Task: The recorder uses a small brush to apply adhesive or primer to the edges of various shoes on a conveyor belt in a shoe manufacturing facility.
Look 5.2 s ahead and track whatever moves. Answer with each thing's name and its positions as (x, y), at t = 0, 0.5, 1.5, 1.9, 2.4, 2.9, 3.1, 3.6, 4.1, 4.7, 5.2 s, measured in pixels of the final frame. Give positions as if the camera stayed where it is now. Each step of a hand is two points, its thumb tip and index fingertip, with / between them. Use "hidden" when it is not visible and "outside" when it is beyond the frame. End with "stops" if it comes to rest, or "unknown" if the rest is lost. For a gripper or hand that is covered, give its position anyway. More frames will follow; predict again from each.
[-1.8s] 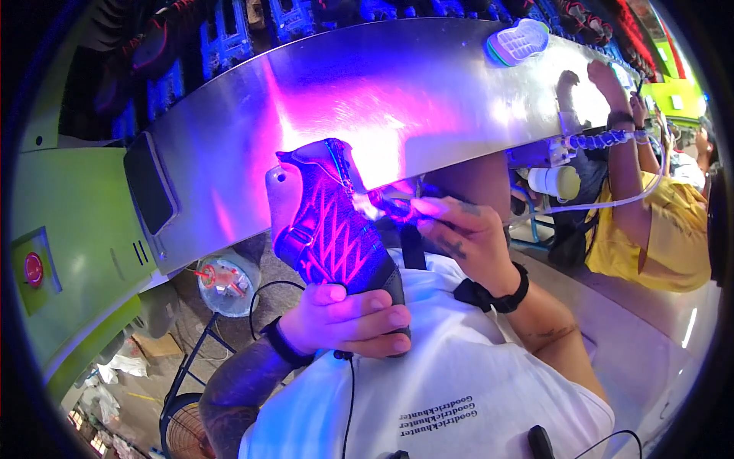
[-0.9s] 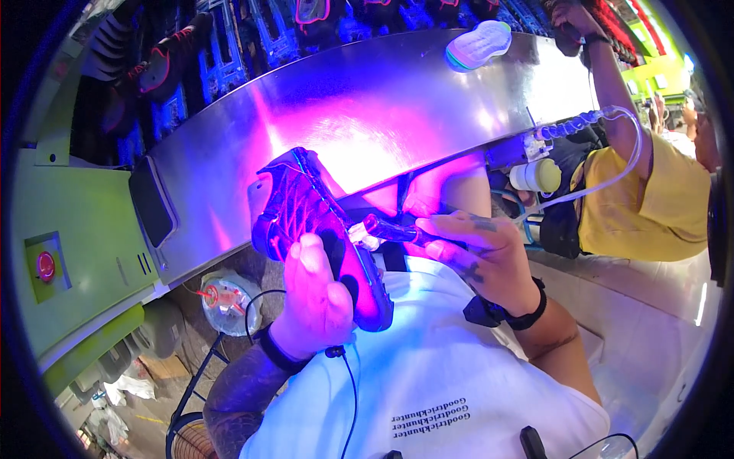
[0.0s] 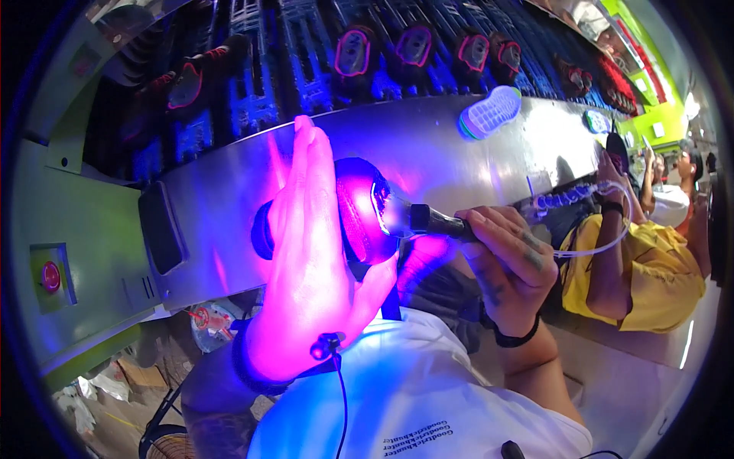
small black-handled glue brush: (434, 221) (354, 197) (377, 257) (380, 239) (379, 283) (395, 257) (401, 246) (431, 251) (428, 252) (417, 145) (431, 154)
black shoe upper with red trim: (350, 215) (276, 204) (313, 272) (321, 286) (297, 265) (295, 261) (302, 264) (322, 266) (353, 290) (317, 128) (352, 54)
black shoe upper with red trim: (197, 80) (197, 80) (197, 80) (197, 80) (197, 80) (197, 80) (197, 80) (197, 80) (197, 80) (197, 80) (297, 27)
left hand: (379, 249)/(305, 142) (296, 274)/(252, 179) (319, 333)/(272, 228) (323, 339)/(276, 244) (282, 277)/(256, 216) (237, 233)/(260, 212) (234, 234)/(273, 222) (262, 273)/(330, 279) (311, 301)/(364, 298) (323, 114)/(304, 79) (311, 36)/(291, 27)
right hand: (461, 248)/(463, 214) (385, 234)/(379, 203) (401, 289)/(401, 262) (409, 274)/(409, 245) (408, 307)/(403, 278) (440, 282)/(432, 256) (455, 270)/(447, 246) (484, 259)/(485, 227) (451, 260)/(449, 237) (418, 162)/(419, 143) (433, 168)/(427, 155)

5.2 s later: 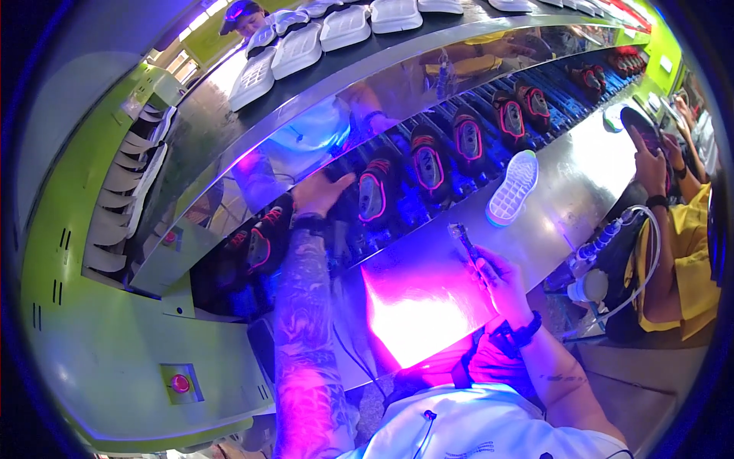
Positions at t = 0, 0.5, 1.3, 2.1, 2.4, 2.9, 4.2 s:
small black-handled glue brush: (471, 251) (468, 251) (415, 323) (413, 341) (424, 362) (417, 364) (433, 328)
black shoe upper with red trim: (333, 184) (339, 221) stops
black shoe upper with red trim: (266, 239) (264, 236) (360, 381) (387, 378) (386, 381) (384, 384) (361, 344)
left hand: (347, 183)/(328, 176) (332, 195)/(310, 189) (403, 405)/(362, 392) (427, 431)/(433, 438) (428, 430)/(425, 439) (426, 415)/(415, 441) (396, 353)/(324, 302)
right hand: (475, 264)/(469, 252) (476, 262)/(472, 249) (435, 331)/(425, 315) (432, 353)/(426, 337) (441, 373)/(433, 359) (436, 373)/(428, 358) (455, 344)/(441, 327)

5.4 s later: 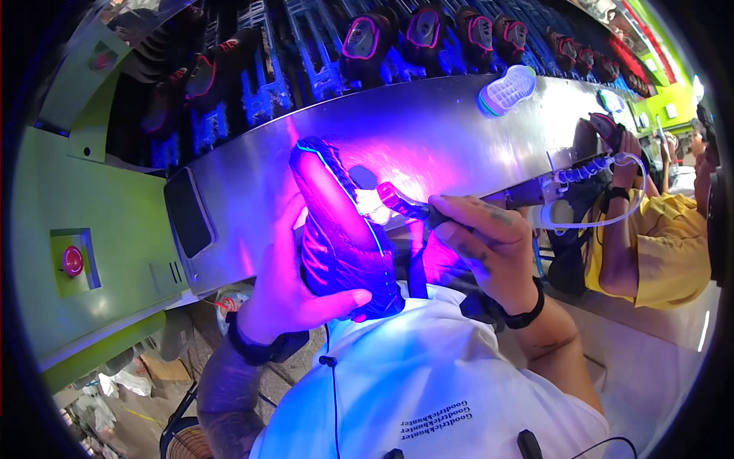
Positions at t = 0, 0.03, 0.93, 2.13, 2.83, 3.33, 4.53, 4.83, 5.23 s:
small black-handled glue brush: (408, 207) (409, 207) (415, 231) (474, 204) (485, 201) (465, 209) (442, 126) (460, 130) (456, 128)
black shoe upper with red trim: (344, 229) (343, 230) (357, 241) (376, 240) (385, 243) (376, 256) (362, 31) stops
black shoe upper with red trim: (212, 71) (212, 71) (212, 71) (212, 71) (212, 71) (212, 71) (268, 32) (298, 31) (301, 53)
black shoe upper with red trim: (164, 103) (164, 103) (164, 103) (164, 103) (164, 103) (164, 103) (164, 103) (164, 103) (237, 29)
left hand: (361, 299)/(306, 196) (361, 297)/(307, 194) (352, 254)/(306, 183) (300, 204)/(330, 185) (321, 222)/(364, 207) (353, 269)/(414, 272) (274, 37)/(248, 20) (293, 54)/(275, 36) (240, 78)/(215, 54)
right hand: (438, 234)/(430, 200) (439, 236)/(431, 202) (447, 251)/(444, 226) (516, 213)/(516, 185) (526, 208)/(529, 178) (499, 217)/(496, 189) (458, 140)/(449, 128) (462, 138)/(451, 126) (467, 139)/(459, 129)

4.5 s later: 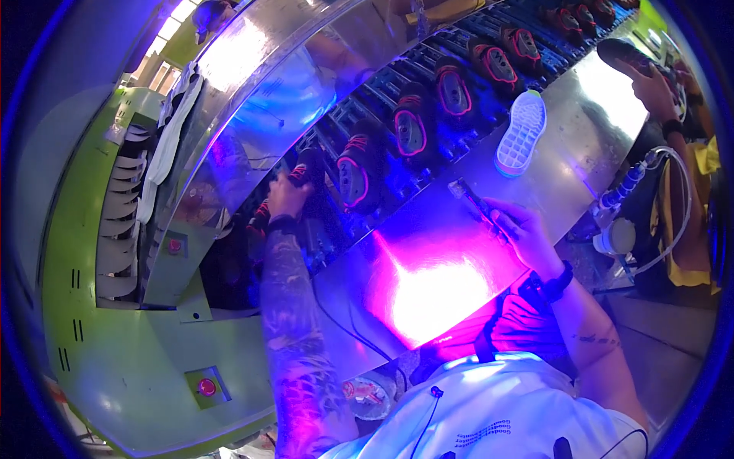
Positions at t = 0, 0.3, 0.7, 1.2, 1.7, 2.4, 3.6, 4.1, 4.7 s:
small black-handled glue brush: (476, 207) (493, 204) (490, 201) (459, 247) (431, 284) (456, 318) (500, 344) (476, 293) (416, 298)
black shoe upper with red trim: (302, 176) (322, 173) (333, 196) stops
black shoe upper with red trim: (260, 224) (260, 224) (285, 198) (371, 357) (417, 350) (421, 351) (424, 356) (393, 320) (408, 340)
left hand: (311, 170)/(282, 161) (333, 181)/(311, 168) (301, 211)/(271, 196) (412, 365)/(321, 351) (468, 390)/(458, 411) (468, 407)/(467, 413) (462, 352)/(428, 338) (433, 324)/(361, 267) (434, 380)/(376, 311)
right hand: (493, 216)/(485, 203) (495, 214)/(485, 201) (502, 210)/(494, 198) (481, 259)/(469, 242) (447, 289)/(440, 275) (475, 327)/(466, 310) (520, 360)/(513, 339) (497, 310)/(485, 290) (450, 313)/(435, 294)

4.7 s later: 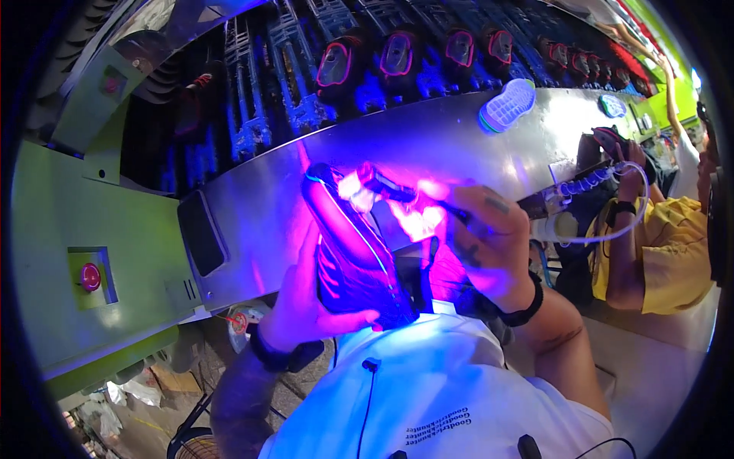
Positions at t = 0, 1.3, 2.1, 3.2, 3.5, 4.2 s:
small black-handled glue brush: (392, 189) (404, 222) (423, 249) (446, 216) (456, 219) (456, 239)
black shoe upper with red trim: (356, 252) (355, 274) (328, 244) (355, 241) (369, 254) (378, 281)
left hand: (372, 316)/(317, 211) (362, 314)/(313, 228) (296, 231)/(291, 205) (294, 218)/(323, 205) (295, 234)/(354, 223) (361, 289)/(423, 293)
right hand: (427, 220)/(420, 188) (441, 254)/(435, 228) (461, 267)/(452, 244) (493, 238)/(486, 211) (509, 234)/(504, 202) (492, 240)/(493, 216)

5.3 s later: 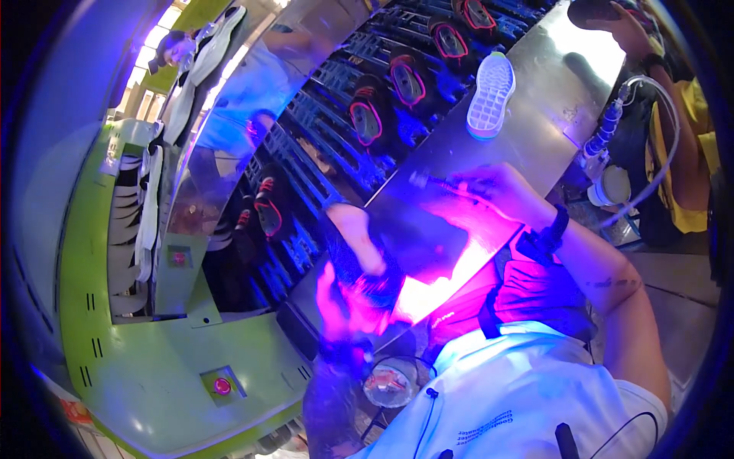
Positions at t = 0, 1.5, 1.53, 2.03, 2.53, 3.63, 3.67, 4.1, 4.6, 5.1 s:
small black-handled glue brush: (444, 185) (470, 159) (468, 158) (424, 243) (422, 261) (446, 315) (446, 316) (470, 320) (464, 274) (431, 253)
black shoe upper with red trim: (359, 262) (334, 158) stops
black shoe upper with red trim: (243, 227) (261, 213) (259, 216) (367, 338) (415, 325) (417, 331) (419, 331) (413, 326) (392, 297) (360, 276)
left hand: (362, 275)/(367, 242) (278, 203)/(249, 195) (277, 206)/(246, 198) (418, 351)/(336, 338) (468, 361)/(461, 387) (460, 359)/(443, 384) (458, 358)/(444, 381) (455, 338)/(408, 330) (439, 298)/(368, 264) (391, 296)/(328, 253)
right hand: (466, 195)/(452, 184) (485, 167)/(476, 158) (484, 166)/(475, 157) (449, 247)/(432, 234) (439, 266)/(435, 252) (471, 319)/(460, 302) (472, 322)/(460, 305) (499, 331)/(487, 310) (505, 285)/(478, 268) (451, 271)/(434, 251)

